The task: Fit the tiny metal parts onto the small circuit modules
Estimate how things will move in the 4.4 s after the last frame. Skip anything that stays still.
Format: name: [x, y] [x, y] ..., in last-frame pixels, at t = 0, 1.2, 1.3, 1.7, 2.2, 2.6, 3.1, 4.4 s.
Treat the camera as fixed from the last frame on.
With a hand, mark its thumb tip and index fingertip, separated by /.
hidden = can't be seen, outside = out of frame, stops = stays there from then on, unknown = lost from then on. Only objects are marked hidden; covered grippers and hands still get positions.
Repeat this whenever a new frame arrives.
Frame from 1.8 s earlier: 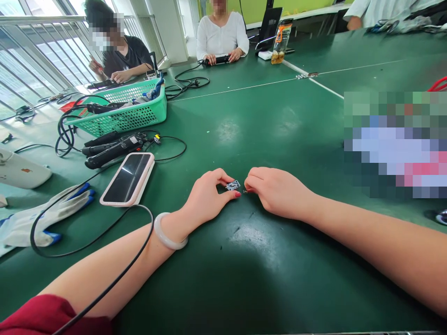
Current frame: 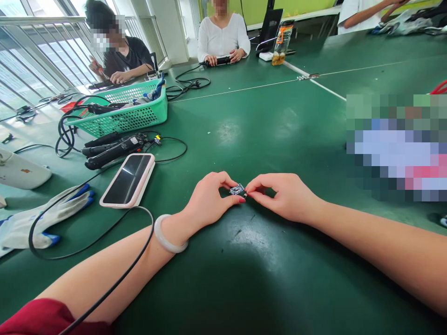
small blue circuit module: [237, 190] [235, 183] [236, 183] [237, 186] [239, 190] [240, 195] [239, 189] [179, 179]
left hand: [244, 198]/[236, 191] [244, 191]/[234, 184] [244, 191]/[233, 183] [246, 195]/[236, 186] [246, 200]/[237, 190] [249, 206]/[240, 195] [246, 198]/[239, 189] [180, 181]/[183, 176]
right hand: [252, 193]/[249, 196] [251, 188]/[242, 185] [247, 193]/[241, 190] [249, 197]/[246, 200] [254, 190]/[258, 196] [250, 190]/[249, 195] [249, 192]/[247, 189] [252, 176]/[253, 184]

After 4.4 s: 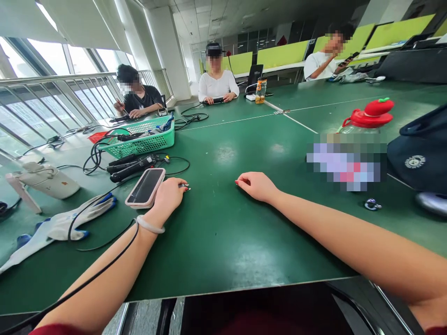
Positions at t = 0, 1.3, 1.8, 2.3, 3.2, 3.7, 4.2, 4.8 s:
small blue circuit module: [185, 186] [208, 185] [206, 184] [199, 177] [218, 186] [224, 189] [226, 189] [214, 186]
left hand: [186, 187]/[188, 185] [208, 182]/[208, 178] [208, 180]/[208, 177] [202, 175]/[204, 170] [221, 185]/[224, 182] [228, 193]/[229, 181] [228, 194]/[230, 182] [218, 189]/[217, 181]
right hand: [237, 181]/[239, 188] [257, 182]/[257, 183] [241, 187]/[239, 191] [228, 200]/[222, 193] [228, 190]/[223, 189] [227, 187]/[229, 192] [228, 188]/[231, 193] [221, 210]/[216, 197]

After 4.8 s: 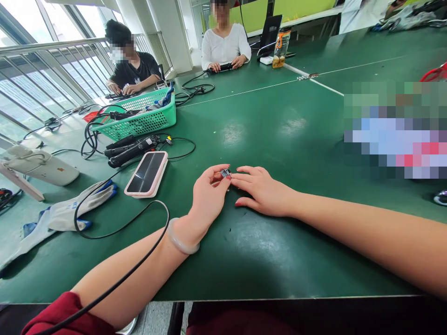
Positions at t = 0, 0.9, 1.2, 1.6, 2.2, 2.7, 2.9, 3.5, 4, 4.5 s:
small blue circuit module: [226, 173] [238, 180] [234, 177] [231, 175] [234, 175] [239, 184] [240, 185] [239, 186] [236, 179] [234, 179]
tiny dark metal part: hidden hidden [247, 189] [247, 188] [246, 186] [243, 181] [243, 182] [242, 183] hidden hidden
left hand: [231, 177]/[229, 166] [245, 186]/[244, 175] [240, 181]/[236, 171] [233, 178]/[235, 167] [236, 181]/[235, 172] [243, 189]/[240, 181] [243, 190]/[240, 182] [243, 191]/[241, 183] [238, 185]/[236, 177] [234, 183]/[234, 176]
right hand: [235, 201]/[227, 185] [247, 187]/[248, 191] [251, 185]/[250, 190] [253, 185]/[252, 190] [251, 182]/[252, 188] [250, 180]/[245, 186] [249, 181]/[245, 187] [248, 182]/[245, 187] [247, 182]/[245, 185] [244, 188]/[246, 193]

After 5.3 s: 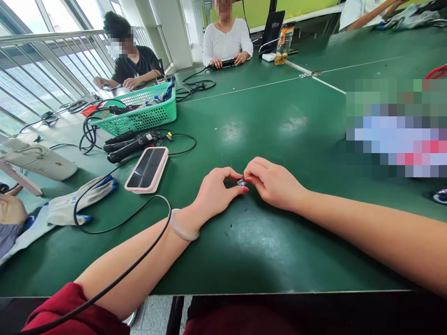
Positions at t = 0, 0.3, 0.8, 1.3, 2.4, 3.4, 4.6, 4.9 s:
small blue circuit module: [242, 183] [240, 180] [237, 176] [236, 175] [232, 169] [234, 170] [239, 175] [239, 175]
tiny silver metal clip: [239, 189] [239, 189] [239, 189] [239, 189] [239, 189] hidden [244, 175] [244, 175]
left hand: [246, 188]/[242, 181] [245, 186]/[240, 179] [243, 180]/[238, 176] [243, 179]/[238, 173] [235, 173]/[232, 166] [236, 174]/[233, 168] [245, 181]/[237, 175] [244, 181]/[237, 174]
right hand: [249, 177]/[247, 182] [249, 175]/[245, 180] [250, 177]/[239, 177] [249, 177]/[238, 175] [246, 186]/[244, 184] [242, 197]/[237, 199] [253, 176]/[251, 181] [253, 175]/[251, 178]

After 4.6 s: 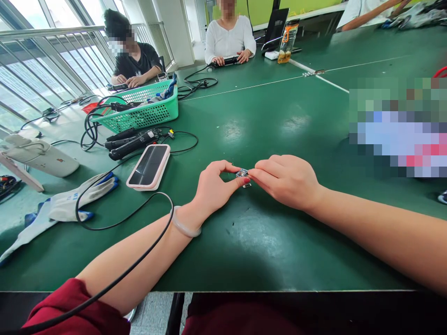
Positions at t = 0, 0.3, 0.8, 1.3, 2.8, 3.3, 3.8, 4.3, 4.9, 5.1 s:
tiny silver metal piece: [244, 186] [244, 186] [244, 186] [244, 186] [248, 176] [247, 172] hidden hidden hidden hidden
left hand: [248, 179]/[240, 173] [247, 179]/[240, 172] [248, 178]/[241, 171] [244, 176]/[239, 169] [249, 185]/[244, 178] [246, 180]/[242, 172] [248, 175]/[252, 168] [216, 170]/[225, 165] [184, 168]/[187, 164] [187, 164]/[190, 160]
right hand: [256, 174]/[254, 179] [256, 173]/[253, 176] [255, 172]/[247, 170] [249, 183]/[250, 186] [253, 172]/[250, 176] [253, 172]/[248, 172] [244, 181]/[251, 180] [247, 173]/[251, 172] [247, 171]/[250, 177] [246, 175]/[247, 180]

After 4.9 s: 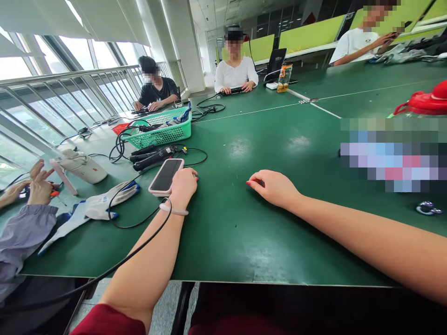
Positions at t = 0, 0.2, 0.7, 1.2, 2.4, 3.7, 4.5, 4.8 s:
left hand: [196, 178]/[198, 175] [199, 175]/[201, 171] [244, 182]/[250, 177] [242, 176]/[247, 173] [249, 192]/[251, 179] [241, 186]/[242, 180] [252, 192]/[244, 184] [254, 189]/[243, 185]
right hand: [249, 181]/[251, 187] [248, 185]/[250, 190] [247, 192]/[245, 186] [248, 193]/[241, 189] [253, 186]/[250, 185] [246, 193]/[245, 196] [248, 186]/[249, 187] [250, 185]/[252, 186]

